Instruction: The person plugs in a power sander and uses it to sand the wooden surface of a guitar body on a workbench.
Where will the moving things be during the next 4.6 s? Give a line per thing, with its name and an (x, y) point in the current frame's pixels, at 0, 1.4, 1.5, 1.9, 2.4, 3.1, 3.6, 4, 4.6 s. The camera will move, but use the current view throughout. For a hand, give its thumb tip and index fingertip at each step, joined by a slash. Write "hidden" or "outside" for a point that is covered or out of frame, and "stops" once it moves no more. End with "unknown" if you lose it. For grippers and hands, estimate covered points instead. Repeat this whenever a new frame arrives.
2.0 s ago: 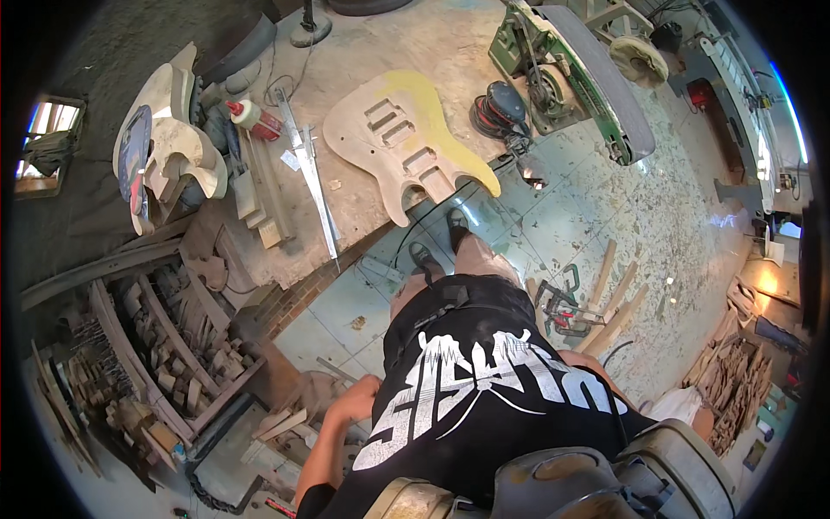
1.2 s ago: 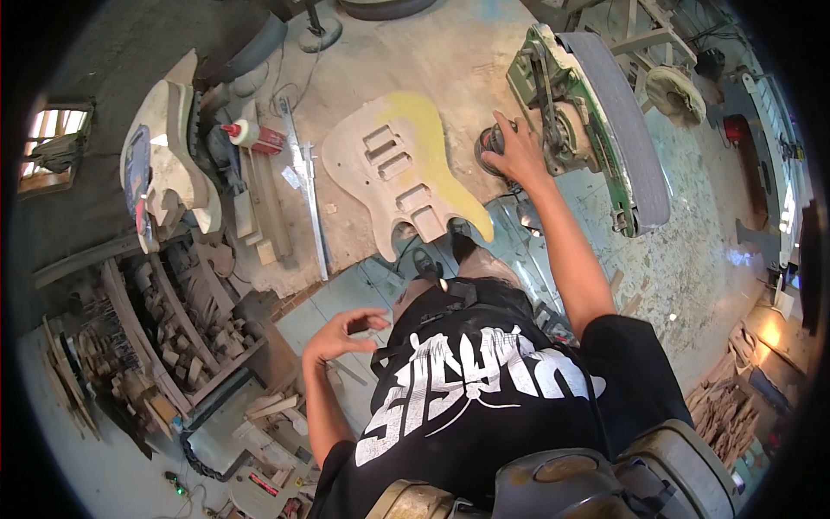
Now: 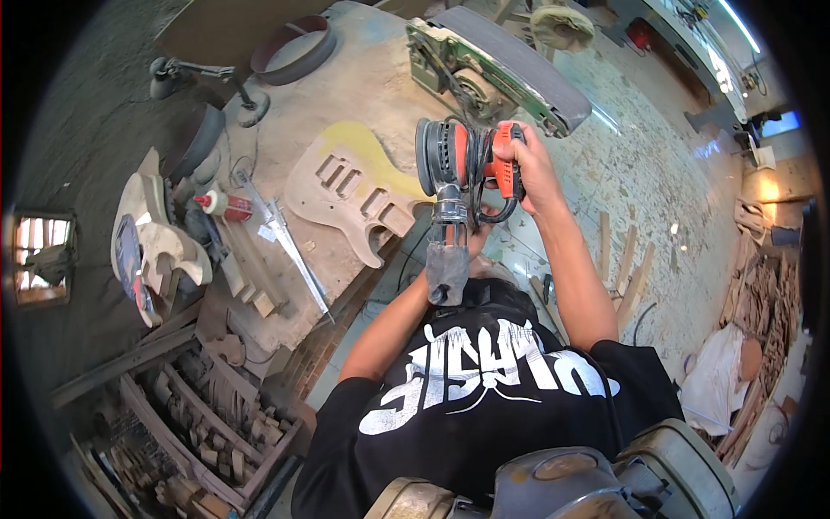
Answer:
orange and black orbital sander: (467, 156) (356, 79) (364, 96) (337, 68) (385, 116) (391, 108) (346, 43) (420, 147) (370, 65)
black sander power cord with plug: (477, 201) (369, 289) (333, 323) (397, 137) (254, 236) (263, 227) (460, 197) (373, 339) (435, 304)
left hand: (499, 222)/(490, 205) (387, 289)/(383, 290) (319, 299)/(317, 301) (399, 225)/(388, 203) (265, 252)/(280, 260) (293, 248)/(307, 253) (478, 273)/(470, 266) (310, 266)/(313, 266) (453, 381)/(454, 391)
right hand: (501, 145)/(497, 126) (383, 79)/(358, 33) (393, 84)/(356, 49) (406, 23)/(350, 7) (414, 85)/(352, 66) (412, 80)/(355, 57) (375, 46)/outside (445, 106)/(360, 102) (366, 55)/(373, 29)

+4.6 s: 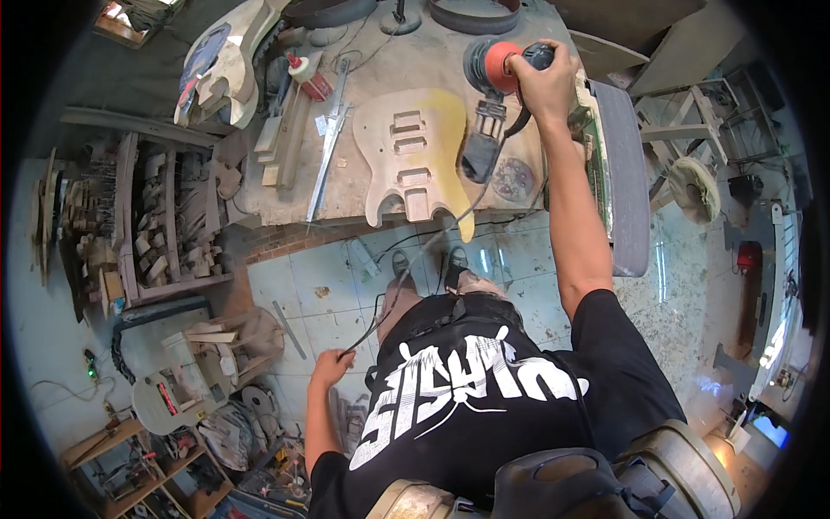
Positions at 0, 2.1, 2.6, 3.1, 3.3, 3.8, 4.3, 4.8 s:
orange and black orbital sander: (501, 70) (496, 151) stops
white power strip: (364, 257) (364, 257) (364, 257) (359, 253) (361, 252) (371, 278) stops
black sander power cord with plug: (396, 288) (352, 315) (400, 275) (397, 281) (401, 276) (363, 257) (371, 273) (371, 273)
left hand: (352, 354)/(347, 362) (394, 336)/(389, 344) (411, 329)/(412, 309) (385, 257)/(369, 266) (383, 260)/(377, 262) (388, 294)/(388, 286) stops
right hand: (510, 59)/(537, 44) (381, 293)/(388, 313) (373, 241)/(380, 239) (383, 261)/(390, 259) (382, 256)/(386, 253) (354, 263)/(358, 257) (370, 275)/(373, 270) (369, 276)/(372, 271)

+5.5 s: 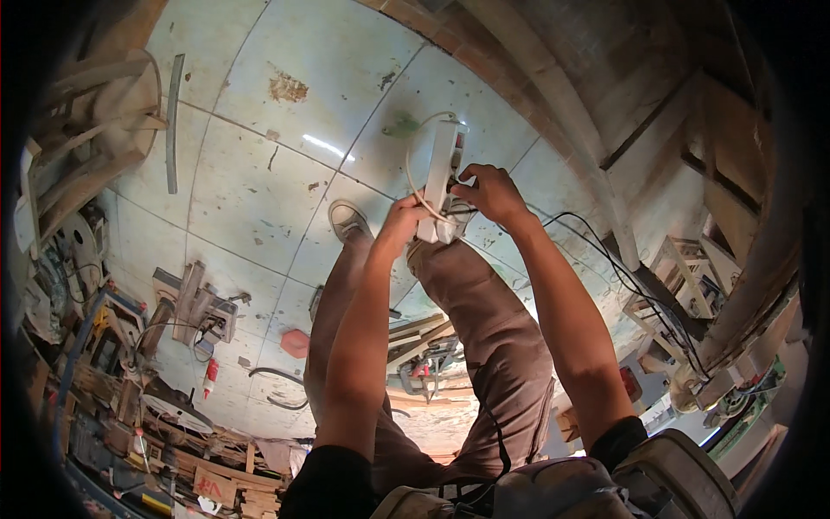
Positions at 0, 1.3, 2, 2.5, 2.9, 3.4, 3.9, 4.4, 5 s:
orange and black orbital sander: (759, 360) (759, 360) (746, 333) (732, 410) (731, 404) (756, 362) (772, 334) (770, 340) (769, 342)
wooden guitar body with yellow edge: (788, 298) (788, 298) (778, 269) (771, 269) stops
white power strip: (442, 178) (610, 328) hidden hidden hidden hidden hidden hidden hidden
black sander power cord with plug: (462, 189) (685, 333) (685, 333) hidden hidden hidden hidden hidden hidden
left hand: (431, 211)/(434, 188) (704, 288)/(653, 219) (720, 245)/(742, 196) (736, 199)/(748, 139) (752, 211)/(751, 150) (746, 213)/(751, 162) (748, 219)/(755, 170) stops
right hand: (453, 188)/(462, 183) (753, 393)/(753, 387) (750, 342)/(763, 330) (722, 430)/(744, 409) (719, 426)/(752, 398) (744, 386)/(774, 359) (767, 355)/(790, 331) (760, 366)/(787, 339) (756, 369)/(787, 340)

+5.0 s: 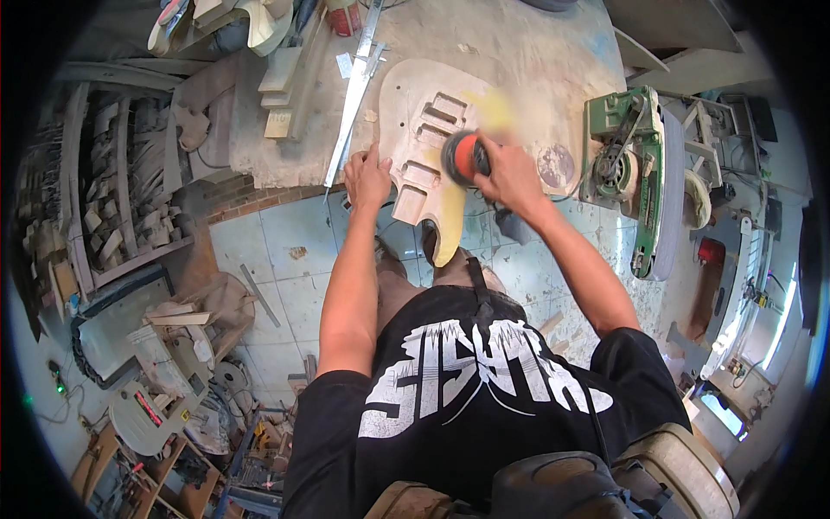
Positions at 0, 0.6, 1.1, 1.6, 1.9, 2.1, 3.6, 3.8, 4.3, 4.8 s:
orange and black orbital sander: (467, 157) (479, 147) (506, 119) (493, 128) (512, 102) (478, 117) (511, 105) (489, 128) (512, 124) (516, 134)
right hand: (483, 174)/(480, 132) (493, 162)/(496, 121) (515, 124)/(523, 87) (506, 144)/(507, 104) (523, 98)/(529, 68) (492, 129)/(483, 89) (525, 111)/(526, 76) (506, 145)/(500, 104) (524, 133)/(532, 99) (525, 144)/(540, 110)

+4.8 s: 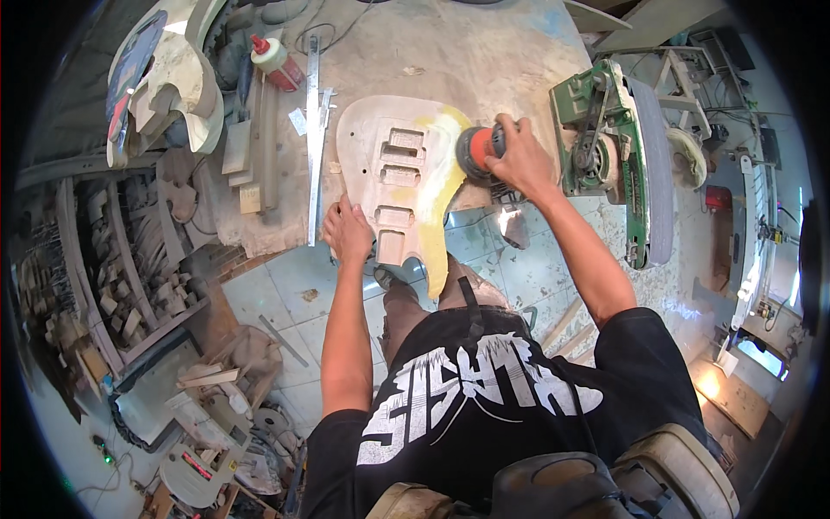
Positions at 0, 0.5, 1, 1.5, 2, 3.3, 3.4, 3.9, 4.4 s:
orange and black orbital sander: (481, 149) (481, 157) (480, 165) (463, 171) (445, 199) (435, 197) (447, 175) (435, 180) (450, 120)
right hand: (492, 157)/(499, 118) (493, 168)/(498, 130) (494, 176)/(496, 139) (480, 187)/(473, 149) (465, 214)/(450, 182) (451, 208)/(444, 170) (462, 183)/(461, 143) (456, 190)/(447, 148) (460, 112)/(454, 78)

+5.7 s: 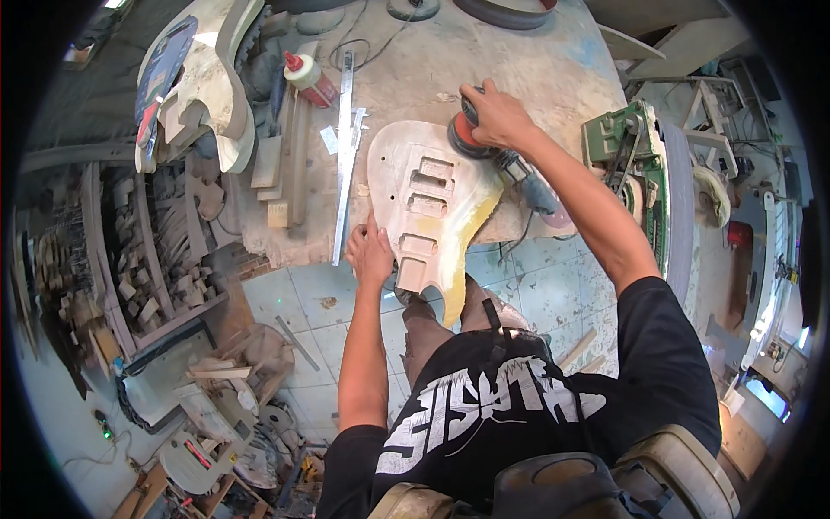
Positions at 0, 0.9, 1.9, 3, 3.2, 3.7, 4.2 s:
orange and black orbital sander: (471, 132) (470, 165) (457, 189) (495, 179) (484, 170) (457, 145) (428, 131)
left hand: (382, 232)/(369, 210) (381, 232)/(368, 211) (382, 229)/(368, 208) (402, 222)/(371, 200) stops
right hand: (482, 122)/(465, 90) (487, 171)/(470, 131) (474, 194)/(462, 161) (508, 182)/(517, 145) (496, 168)/(501, 130) (467, 134)/(463, 97) (432, 117)/(419, 83)

